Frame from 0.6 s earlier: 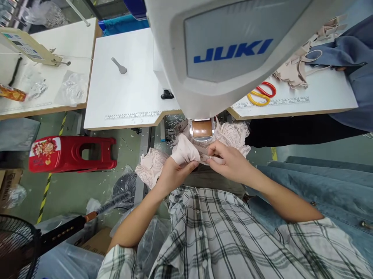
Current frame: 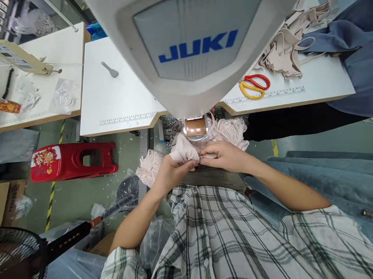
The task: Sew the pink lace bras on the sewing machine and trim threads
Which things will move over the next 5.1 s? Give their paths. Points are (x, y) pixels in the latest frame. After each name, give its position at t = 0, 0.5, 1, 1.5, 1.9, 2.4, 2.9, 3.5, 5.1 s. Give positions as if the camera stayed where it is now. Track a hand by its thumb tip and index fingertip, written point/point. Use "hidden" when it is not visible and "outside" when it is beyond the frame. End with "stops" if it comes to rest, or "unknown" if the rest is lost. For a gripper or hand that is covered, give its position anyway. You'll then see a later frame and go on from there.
pink lace bra: (194, 151) (194, 150) (194, 152) (196, 146) (198, 140) (198, 138) (200, 138) (199, 138) (207, 138)
left hand: (199, 161)/(196, 165) (201, 159)/(196, 164) (203, 154)/(197, 160) (156, 176)/(157, 128) (193, 152)/(197, 137) (192, 148)/(198, 131) (190, 146)/(198, 130) (187, 148)/(198, 133) (198, 143)/(194, 127)
right hand: (201, 161)/(199, 162) (200, 160)/(199, 161) (201, 158)/(201, 160) (202, 138)/(204, 142) (203, 127)/(217, 125) (203, 123)/(200, 126) (205, 120)/(199, 123) (211, 116)/(204, 109) unknown

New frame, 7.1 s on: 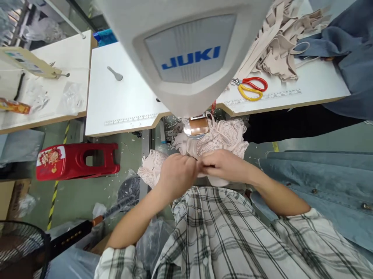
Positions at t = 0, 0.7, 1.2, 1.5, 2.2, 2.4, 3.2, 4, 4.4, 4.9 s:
pink lace bra: (205, 153) (192, 152) (204, 146) (192, 149) (185, 147) (181, 147) (179, 144) (188, 146) (202, 150) (192, 146)
red and yellow scissors: (249, 88) (249, 88) (248, 90) (245, 120) (194, 165) (201, 164) (189, 160) (234, 107) (259, 78) (259, 78)
left hand: (201, 161)/(198, 168) (188, 150)/(190, 160) (183, 146)/(183, 155) (176, 146)/(177, 153) (174, 153)/(176, 160) (170, 151)/(171, 158) (169, 145)/(172, 154) (189, 155)/(189, 166) (195, 167)/(203, 150) (213, 176)/(188, 141)
right hand: (197, 168)/(203, 174) (190, 153)/(187, 153) (248, 89)/(249, 84) (244, 126)/(245, 119) (201, 168)/(197, 160) (207, 169)/(204, 159) (196, 163)/(193, 155) (199, 156)/(195, 152) (209, 136)/(215, 143) (204, 129)/(207, 131)

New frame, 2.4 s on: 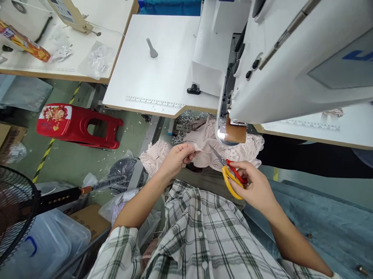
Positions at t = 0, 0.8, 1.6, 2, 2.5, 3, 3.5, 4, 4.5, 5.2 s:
pink lace bra: (210, 147) (208, 144) (219, 149) (230, 158) (231, 152) (232, 145) (233, 142) (235, 142) (236, 144) (239, 144)
red and yellow scissors: (230, 173) (217, 165) (276, 124) (306, 103) stops
left hand: (198, 148)/(194, 155) (199, 142)/(196, 151) (219, 159)/(215, 171) (221, 173)/(224, 157) (241, 190)/(237, 147) (229, 157)/(232, 134) (228, 150)/(233, 129) (231, 151)/(234, 130) (227, 151)/(232, 129) (234, 154)/(237, 132)
right hand: (227, 178)/(226, 166) (218, 168)/(214, 159) (227, 163)/(223, 157) (245, 146)/(246, 154) (251, 138)/(251, 141) (250, 112)/(246, 112) (246, 107)/(241, 111) (248, 106)/(242, 108) (253, 107)/(248, 104) (261, 123)/(257, 122)

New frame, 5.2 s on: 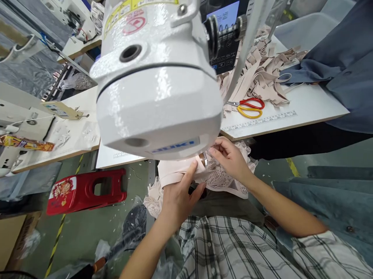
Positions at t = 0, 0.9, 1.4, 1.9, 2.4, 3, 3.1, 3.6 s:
pink lace bra: (201, 172) (212, 189) (215, 184) (206, 188) (203, 188) (206, 186) (208, 188) (197, 201)
left hand: (202, 181)/(195, 162) (246, 221)/(231, 190) (184, 189)/(189, 190) (190, 188)/(193, 185) (190, 186)/(192, 183) (191, 181)/(188, 190) (193, 183)/(191, 190) (173, 186)/(178, 182)
right hand: (210, 149)/(208, 148) (225, 167)/(225, 166) (254, 162)/(263, 156) (199, 186)/(198, 180) (188, 181)/(187, 178) (188, 176)/(191, 183) (190, 174)/(191, 180) (224, 207)/(226, 201)

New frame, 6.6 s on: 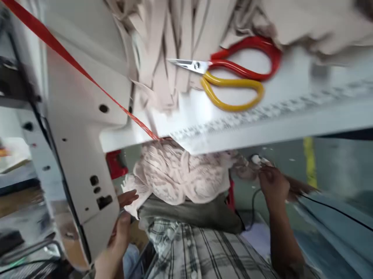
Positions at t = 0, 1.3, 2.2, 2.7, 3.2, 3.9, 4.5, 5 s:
pink lace bra: (184, 177) (153, 222) (159, 210) stops
right hand: (255, 166)/(254, 164) (196, 237)/(191, 215) outside unknown

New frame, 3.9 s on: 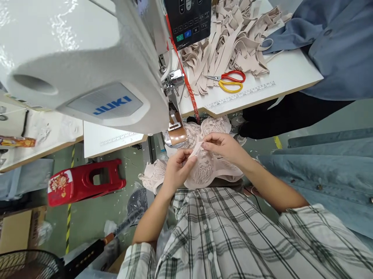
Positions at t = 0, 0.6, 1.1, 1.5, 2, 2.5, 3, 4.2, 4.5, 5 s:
pink lace bra: (209, 166) (225, 165) (239, 164) (240, 164) (238, 162) (238, 161) (238, 162) (217, 181) (204, 180) (212, 170)
left hand: (197, 154)/(195, 157) (204, 136)/(204, 146) (217, 129)/(217, 137) (215, 129)/(218, 137) (218, 124)/(219, 134) (217, 122)/(216, 132) (216, 122)/(215, 132) (199, 163)/(200, 169) (191, 162)/(193, 166) (207, 162)/(205, 158)
right hand: (200, 145)/(201, 147) (211, 133)/(210, 130) (222, 124)/(219, 124) (221, 122)/(220, 123) (218, 118)/(218, 119) (219, 113)/(220, 117) (215, 119)/(216, 117) (199, 65)/(206, 69) unknown

